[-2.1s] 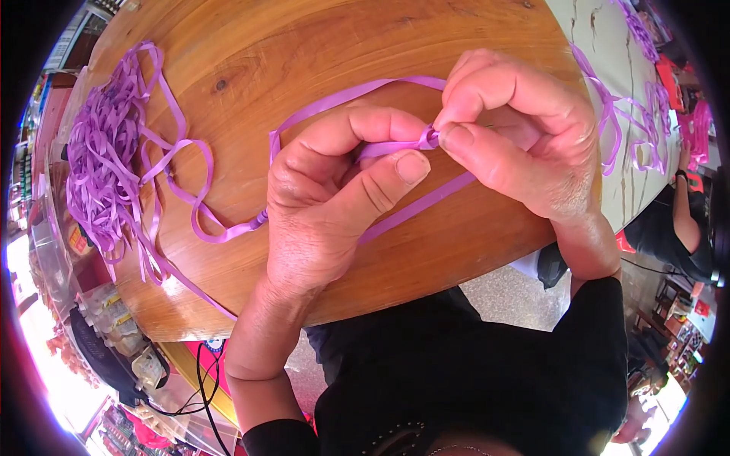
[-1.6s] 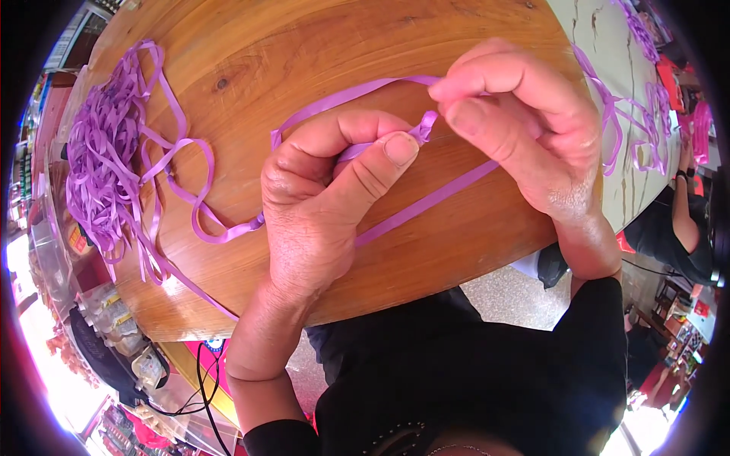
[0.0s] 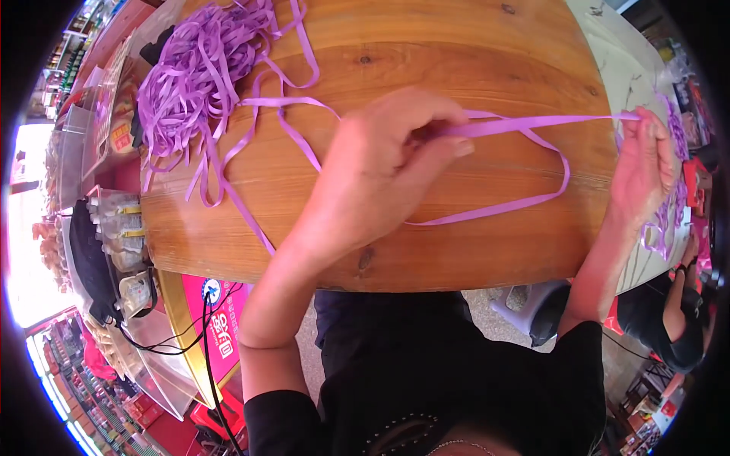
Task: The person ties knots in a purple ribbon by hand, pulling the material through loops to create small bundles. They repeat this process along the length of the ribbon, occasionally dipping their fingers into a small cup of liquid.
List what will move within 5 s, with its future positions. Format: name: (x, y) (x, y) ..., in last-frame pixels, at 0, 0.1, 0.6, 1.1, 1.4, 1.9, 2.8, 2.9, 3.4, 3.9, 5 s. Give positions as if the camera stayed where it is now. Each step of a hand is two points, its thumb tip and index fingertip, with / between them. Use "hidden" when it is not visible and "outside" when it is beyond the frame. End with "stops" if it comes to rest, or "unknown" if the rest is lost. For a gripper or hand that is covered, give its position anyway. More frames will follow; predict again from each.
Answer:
knotted purple ribbon strand: (502, 125) (490, 128) (478, 147) (463, 172) (476, 119) (447, 122) (364, 207) (363, 203) (375, 206) (387, 206) (388, 202)
left hand: (453, 147)/(456, 126) (413, 156)/(420, 133) (403, 177)/(402, 160) (428, 185)/(431, 174) (316, 180)/(319, 163) (303, 195)/(302, 172) (325, 206)/(341, 168) (338, 219)/(348, 183) (354, 216)/(353, 195) (360, 223)/(347, 221) (365, 212)/(365, 205)
right hand: (643, 126)/(639, 109) (635, 125)/(630, 104) (645, 111)/(648, 91) (498, 183)/(495, 143) (632, 110)/(620, 88) (642, 97)/(625, 73) (389, 217)/(380, 198) (389, 210)/(382, 196) (393, 205)/(378, 188) (403, 197)/(396, 192) (416, 189)/(401, 187)

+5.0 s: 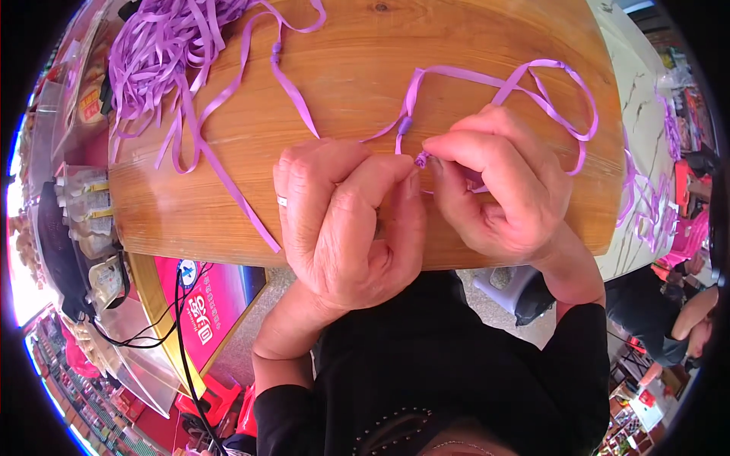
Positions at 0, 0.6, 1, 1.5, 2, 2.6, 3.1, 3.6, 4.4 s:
knotted purple ribbon strand: (422, 160) (423, 156) (427, 155) (433, 144) (420, 150) (437, 157) (439, 157) (445, 161) (450, 156)
left hand: (391, 171)/(397, 160) (389, 161)/(400, 151) (402, 162)/(395, 135) (425, 165)/(429, 130) (413, 159)/(416, 146) (424, 162)/(430, 153) (423, 164)/(430, 155) (431, 153)/(436, 131) (436, 164)/(442, 153)
right hand: (451, 149)/(443, 141) (449, 148)/(444, 142) (447, 162)/(442, 149) (446, 155)/(437, 146) (453, 154)/(460, 127) (463, 147)/(456, 139) (465, 145)/(462, 138) (458, 148)/(459, 145) (470, 144)/(473, 146)

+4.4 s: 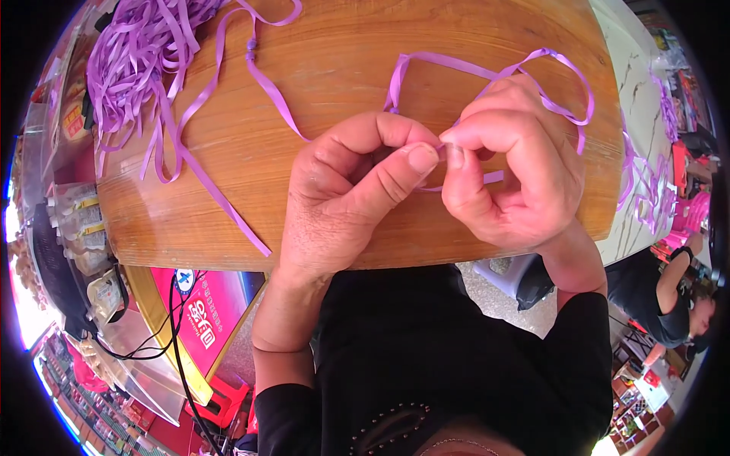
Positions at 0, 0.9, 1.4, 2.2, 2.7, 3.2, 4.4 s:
knotted purple ribbon strand: (440, 148) (396, 148) (365, 142) (512, 67) (566, 110) (640, 141) (566, 106)
left hand: (425, 158)/(432, 145) (398, 148)/(408, 140) (305, 102)/(315, 92) (503, 54)/(510, 45) (563, 84)/(556, 90) (580, 138)/(580, 119) (150, 156)/(148, 153)
right hand: (462, 134)/(466, 136) (433, 177)/(419, 139) (500, 74)/(502, 45) (526, 68)/(532, 60) (557, 117)/(587, 83) (664, 160)/(671, 145) (666, 151)/(660, 141)

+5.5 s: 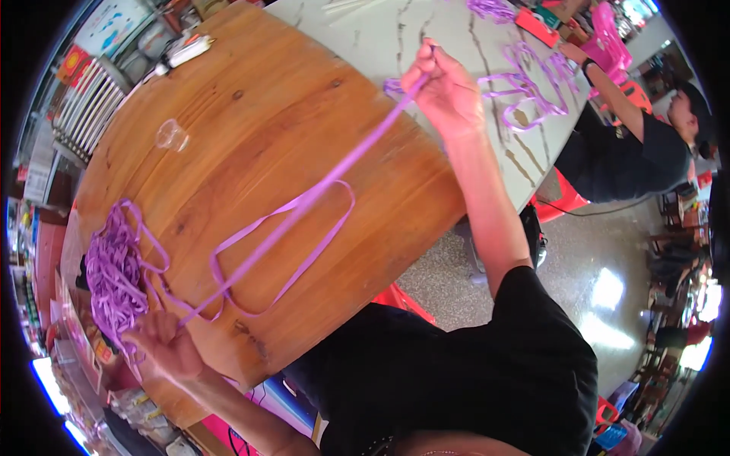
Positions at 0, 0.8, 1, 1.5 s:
knotted purple ribbon strand: (319, 189) (236, 220) (242, 215) (253, 219)
left hand: (126, 332)/(143, 333) (224, 230)/(245, 216) (232, 225)/(253, 210) (255, 229)/(265, 237)
right hand: (444, 50)/(434, 45) (258, 228)/(233, 217) (260, 222)/(239, 213) (266, 233)/(244, 218)

